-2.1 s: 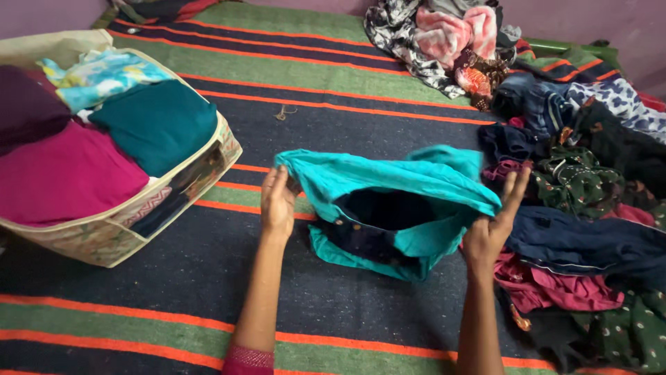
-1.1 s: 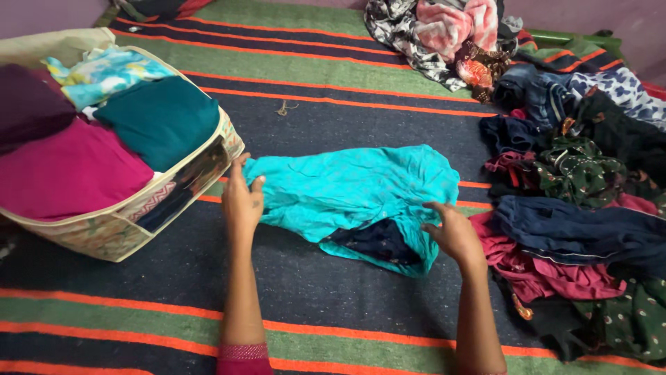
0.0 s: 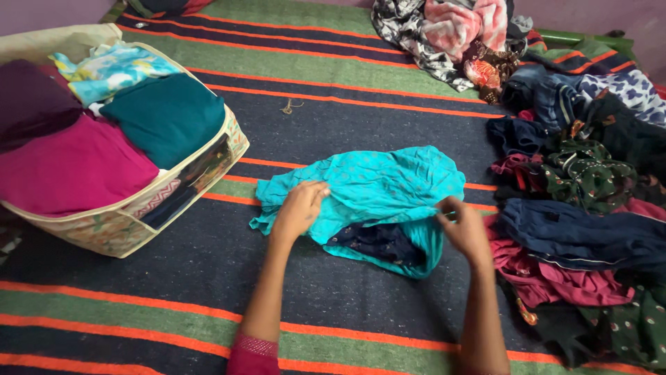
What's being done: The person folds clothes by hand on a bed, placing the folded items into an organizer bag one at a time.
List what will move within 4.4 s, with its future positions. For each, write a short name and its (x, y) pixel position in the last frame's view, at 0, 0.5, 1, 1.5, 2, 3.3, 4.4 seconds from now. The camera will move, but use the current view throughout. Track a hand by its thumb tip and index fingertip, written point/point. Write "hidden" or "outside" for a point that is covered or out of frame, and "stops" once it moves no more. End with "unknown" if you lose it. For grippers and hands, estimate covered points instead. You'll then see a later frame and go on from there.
turquoise patterned dress: (369, 203) (370, 197) (372, 207) (370, 208) (370, 206) (348, 191) (345, 192)
left hand: (325, 194)/(326, 189) (319, 182)/(317, 178) (321, 189)/(319, 183) (309, 203)/(311, 198) (313, 203)/(311, 196) (246, 168)/(247, 147) (251, 170)/(254, 153)
right hand: (435, 218)/(440, 210) (453, 204)/(457, 192) (424, 244)/(411, 235) (403, 242)/(403, 234) (423, 220)/(424, 215) (430, 213)/(430, 198) (419, 207)/(424, 202)

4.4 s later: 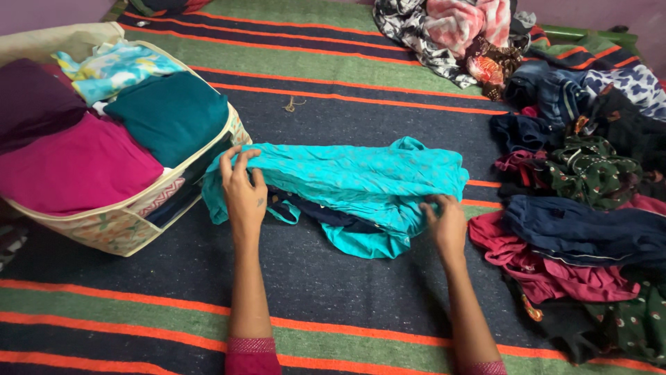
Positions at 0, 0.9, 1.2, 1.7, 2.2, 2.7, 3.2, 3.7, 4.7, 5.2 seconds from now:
turquoise patterned dress: (349, 190) (395, 200) (410, 199) (425, 28) (437, 162) (434, 178) (431, 170) (422, 167) (434, 175) (430, 177)
left hand: (256, 168)/(258, 152) (263, 172)/(262, 159) (301, 157)/(313, 146) outside (324, 230)/(327, 193) (318, 263)/(316, 238) (274, 210)/(261, 209) (256, 212)/(227, 202) (304, 146)/(300, 134) (301, 154)/(305, 138)
right hand: (422, 205)/(427, 199) (528, 232)/(527, 200) (521, 199)/(527, 192) outside (600, 226)/(594, 192) (580, 253)/(568, 219) (370, 248)/(365, 226) (329, 252)/(318, 236) (366, 180)/(377, 157) (364, 183)/(375, 160)

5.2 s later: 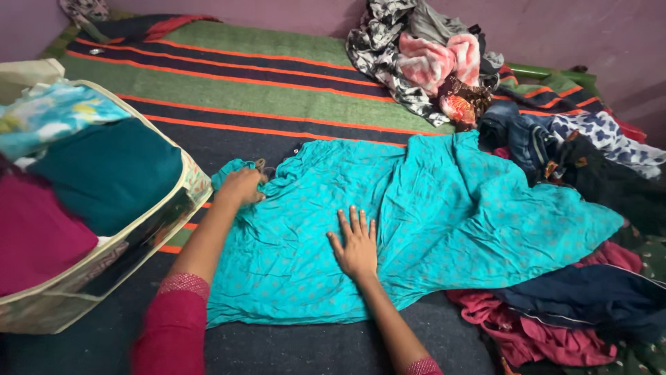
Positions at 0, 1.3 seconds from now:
turquoise patterned dress: (401, 224) (344, 250)
left hand: (264, 199)/(270, 181) (235, 167)/(232, 152)
right hand: (329, 235)/(342, 209) (194, 358)/(185, 342)

